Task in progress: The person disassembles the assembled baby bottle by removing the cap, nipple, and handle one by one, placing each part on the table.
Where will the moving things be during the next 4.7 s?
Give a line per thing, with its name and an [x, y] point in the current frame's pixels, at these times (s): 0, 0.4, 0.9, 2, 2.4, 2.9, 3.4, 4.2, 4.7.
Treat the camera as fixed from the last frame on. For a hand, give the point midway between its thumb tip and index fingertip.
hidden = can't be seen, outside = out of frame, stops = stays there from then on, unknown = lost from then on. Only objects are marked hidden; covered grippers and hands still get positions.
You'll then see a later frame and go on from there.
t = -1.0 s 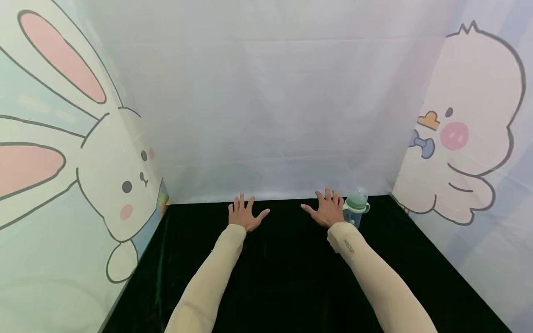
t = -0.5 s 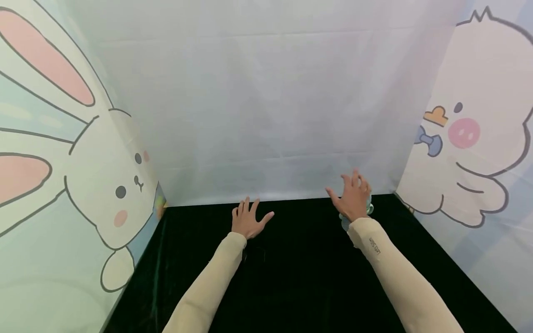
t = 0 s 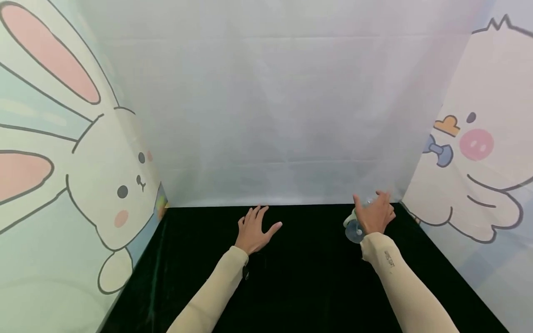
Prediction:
translucent blue baby bottle body: [355, 230] [354, 228] [331, 226] [278, 233] [276, 234] [278, 238] [276, 237] [259, 238] [253, 239]
clear dome cap: [371, 203] [368, 203] [344, 201] [293, 207] [293, 208] [292, 209] [314, 202] [365, 223] [364, 229]
nipple with green collar and straw: hidden hidden [335, 208] [284, 217] [283, 218] [287, 223] [285, 223] [269, 226] [262, 226]
pale green handle ring: [351, 217] [349, 215] [328, 212] [280, 224] [280, 227] [284, 230] [282, 231] [266, 234] [260, 234]
left hand: [274, 217] [281, 227] [285, 230] [287, 229] [285, 231] [286, 235] [283, 237] [266, 239] [260, 240]
right hand: [370, 194] [367, 199] [340, 197] [286, 203] [283, 205] [291, 204] [316, 194] [371, 220] [370, 225]

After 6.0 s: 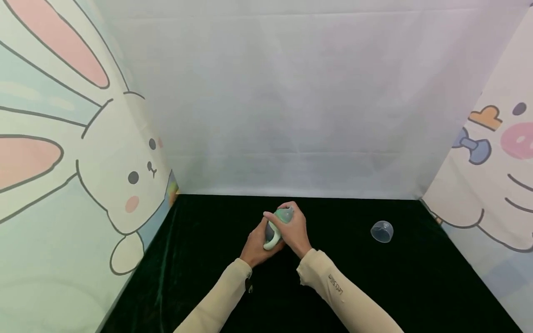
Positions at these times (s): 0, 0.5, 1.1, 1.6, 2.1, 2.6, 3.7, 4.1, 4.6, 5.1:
nipple with green collar and straw: [284, 215] [283, 215] [281, 211] [286, 210] [304, 196] [322, 187] [334, 205] [337, 210] [348, 222] [348, 230]
pale green handle ring: [277, 233] [274, 232] [272, 226] [275, 226] [275, 228] [271, 229] stops
left hand: [280, 231] [284, 234] [282, 228] [283, 230] [281, 233] [276, 236] stops
right hand: [273, 212] [271, 217] [276, 212] [276, 208] [295, 191] [315, 180] [328, 201] [331, 207] [343, 221] [343, 231]

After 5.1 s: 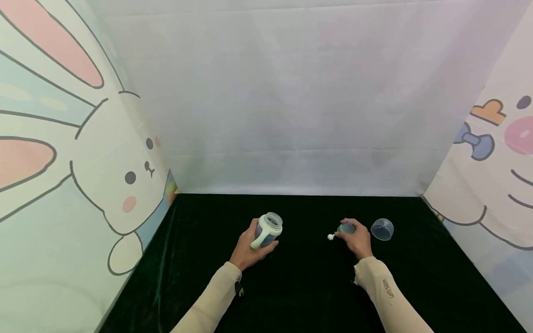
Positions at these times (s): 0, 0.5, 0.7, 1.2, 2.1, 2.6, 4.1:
pale green handle ring: [266, 230] [266, 230] [266, 231] [264, 233] [271, 234] [275, 229] [311, 229]
right hand: [342, 230] [340, 224] [337, 216] [316, 207] [272, 219] [269, 222] [308, 223]

